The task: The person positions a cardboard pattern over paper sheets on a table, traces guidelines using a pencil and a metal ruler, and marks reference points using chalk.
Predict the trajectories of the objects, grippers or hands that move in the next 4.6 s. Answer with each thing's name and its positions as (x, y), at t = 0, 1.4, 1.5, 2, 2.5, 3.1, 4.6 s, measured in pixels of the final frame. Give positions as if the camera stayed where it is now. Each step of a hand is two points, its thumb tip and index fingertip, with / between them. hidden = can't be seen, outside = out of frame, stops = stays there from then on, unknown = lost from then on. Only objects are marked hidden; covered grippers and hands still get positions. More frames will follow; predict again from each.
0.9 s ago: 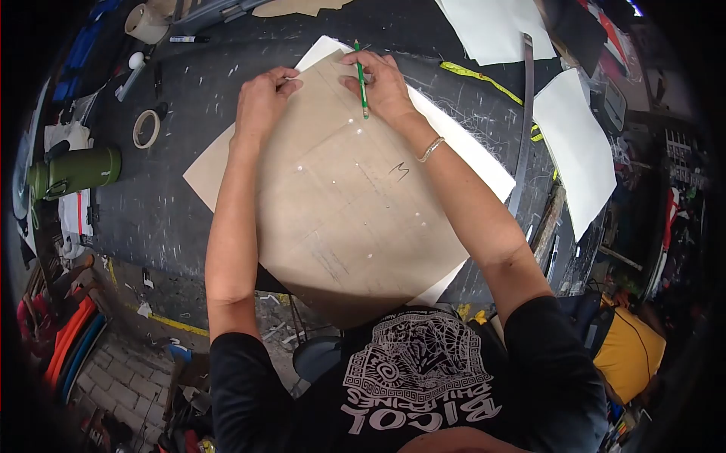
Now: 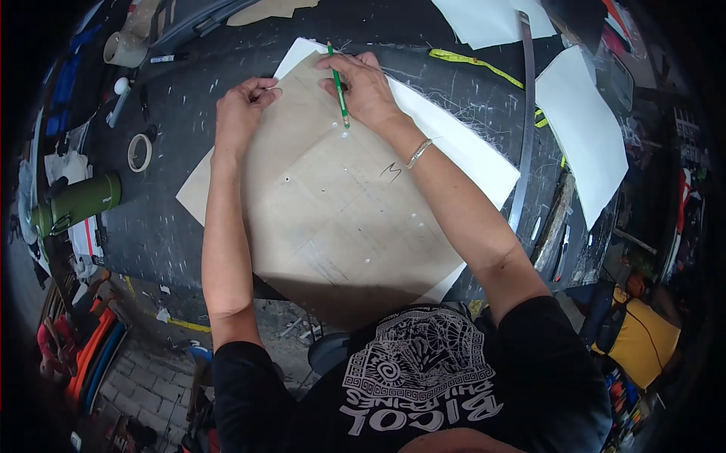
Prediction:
green pencil: (338, 85) (332, 48) (334, 49) (335, 50) (418, 123) (488, 213) (504, 214)
brown cardboard pattern: (331, 190) (322, 205) (324, 206) (330, 209) (340, 209) (361, 215) (477, 87)
long metal ruler: (529, 119) (529, 119) (529, 119) (529, 119) (529, 119) (529, 119) (507, 154)
left hand: (277, 92)/(271, 84) (286, 95)/(277, 86) (286, 96)/(278, 87) (291, 97)/(282, 87) (293, 100)/(285, 89) (299, 101)/(298, 82) (346, 198)/(320, 168)
right hand: (327, 86)/(321, 69) (302, 67)/(310, 63) (304, 67)/(311, 64) (304, 73)/(313, 68) (396, 99)/(391, 92) (483, 199)/(489, 188) (505, 209)/(513, 199)

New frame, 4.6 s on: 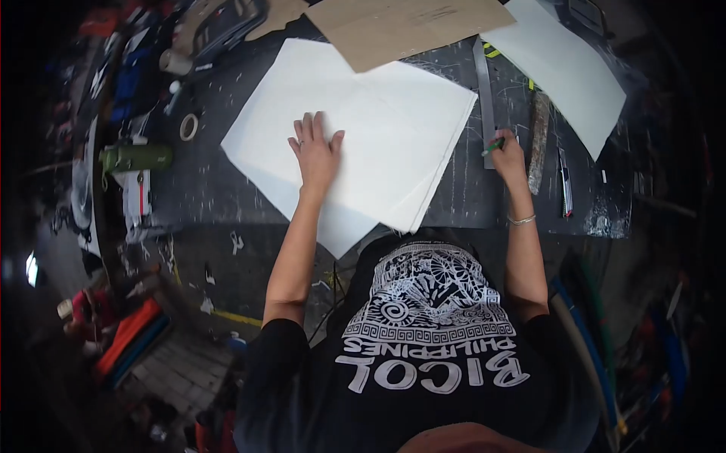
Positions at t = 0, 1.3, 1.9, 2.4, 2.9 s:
green pencil: (493, 146) (448, 201) (455, 190) stops
long metal ruler: (485, 96) (354, 118) (356, 132) (360, 138) (353, 128)
left hand: (339, 134)/(318, 114) (331, 131)/(306, 114) (357, 139)/(323, 95) (360, 144)/(323, 97) (346, 132)/(306, 91)
right hand: (491, 140)/(498, 132) (421, 186)/(431, 175) (440, 177)/(434, 169) (431, 185)/(434, 184) (436, 185)/(438, 184)

